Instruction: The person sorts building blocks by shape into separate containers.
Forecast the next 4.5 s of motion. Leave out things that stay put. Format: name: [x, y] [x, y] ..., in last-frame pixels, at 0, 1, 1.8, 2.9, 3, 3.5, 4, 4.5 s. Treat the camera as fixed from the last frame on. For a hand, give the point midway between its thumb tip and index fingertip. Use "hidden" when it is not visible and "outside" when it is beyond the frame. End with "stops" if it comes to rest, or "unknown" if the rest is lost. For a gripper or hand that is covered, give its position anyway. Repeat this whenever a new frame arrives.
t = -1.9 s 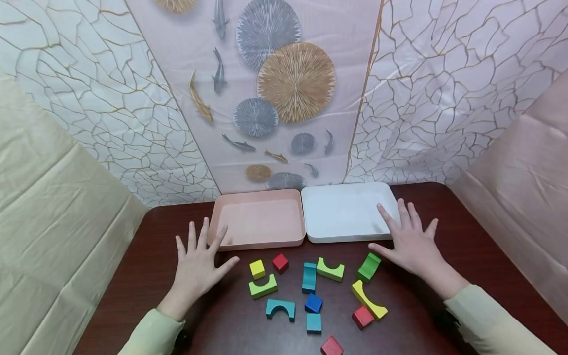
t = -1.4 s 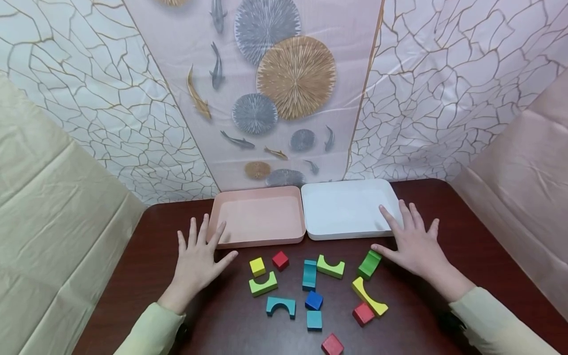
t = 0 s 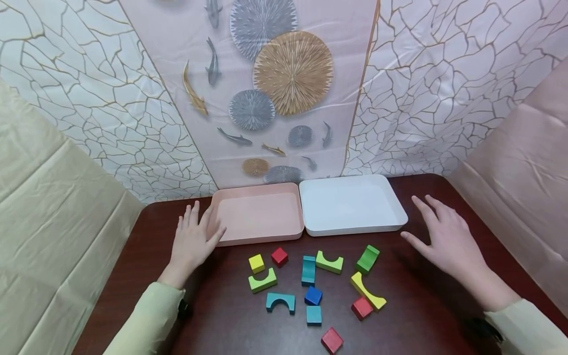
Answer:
right hand: [412, 215] [417, 233] [406, 239] [385, 245] [384, 246] [382, 248] [377, 251] [376, 251]

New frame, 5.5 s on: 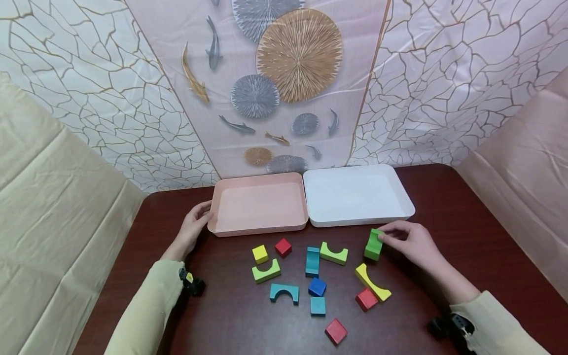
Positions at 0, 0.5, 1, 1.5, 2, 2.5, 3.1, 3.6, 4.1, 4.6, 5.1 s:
green arch block: [375, 245] [370, 234] [358, 226] [345, 219] [335, 216] [324, 213] [315, 210] [304, 206] [297, 207] [297, 212] [298, 213]
right hand: [382, 233] [378, 223] [367, 215] [354, 208] [344, 205] [333, 203] [324, 199] [312, 196] [304, 196] [303, 202] [303, 204]

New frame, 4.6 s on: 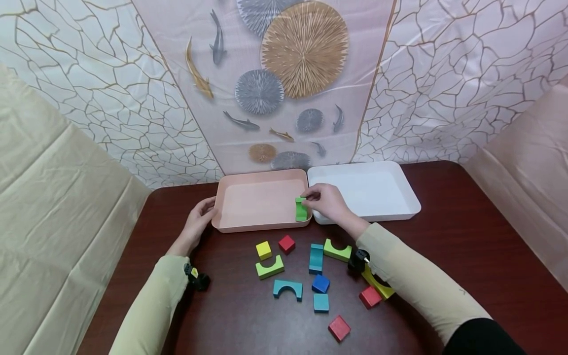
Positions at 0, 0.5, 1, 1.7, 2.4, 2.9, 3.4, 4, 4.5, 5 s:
right hand: [307, 199] [307, 201] [308, 201] [308, 199] [311, 201] [319, 205] [329, 208] [340, 214] [350, 221] [359, 229]

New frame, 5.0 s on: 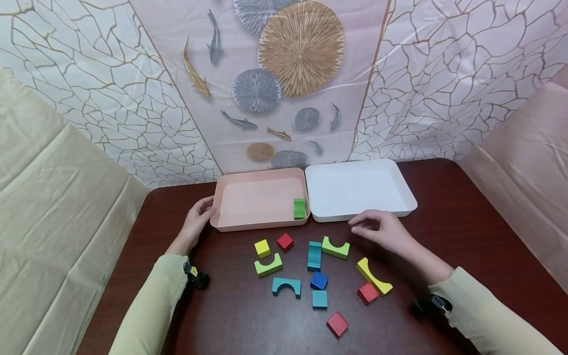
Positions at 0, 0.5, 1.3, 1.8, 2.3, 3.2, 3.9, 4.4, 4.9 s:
yellow arch block: [372, 278] [372, 278] [372, 278] [372, 278] [372, 278] [373, 280] [372, 280] [374, 277] [367, 263]
right hand: [356, 226] [366, 234] [368, 252] [370, 259] [369, 259] [367, 261] [369, 261] [370, 257] [365, 245]

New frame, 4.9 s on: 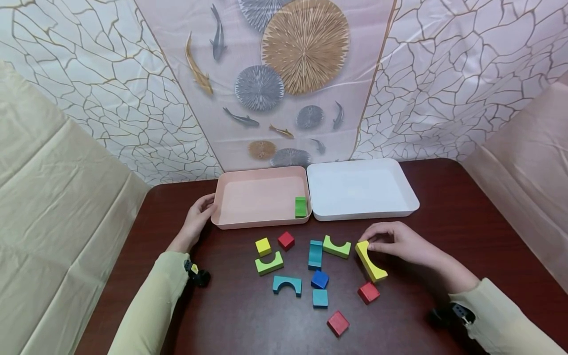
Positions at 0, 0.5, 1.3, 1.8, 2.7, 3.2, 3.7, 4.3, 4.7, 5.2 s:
yellow arch block: [369, 263] [359, 251] [340, 229] [329, 224] [308, 212] [298, 205] [289, 202] [288, 203] stops
right hand: [367, 245] [360, 233] [345, 214] [335, 209] [316, 198] [308, 191] [302, 188] [299, 190] stops

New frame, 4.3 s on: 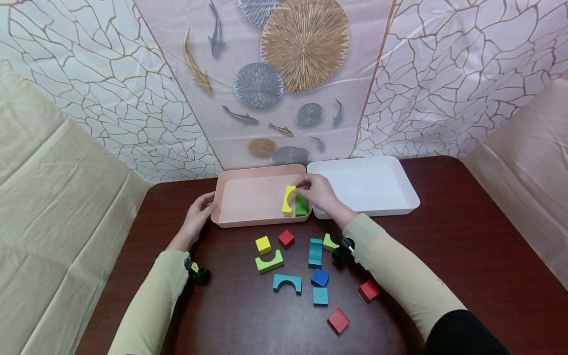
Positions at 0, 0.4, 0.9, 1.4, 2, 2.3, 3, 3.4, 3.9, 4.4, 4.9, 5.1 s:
right hand: [299, 188] [298, 191] [299, 191] [299, 192] [300, 190] [300, 190] [307, 192] [313, 196] [321, 200] [331, 205] [343, 209] [346, 212]

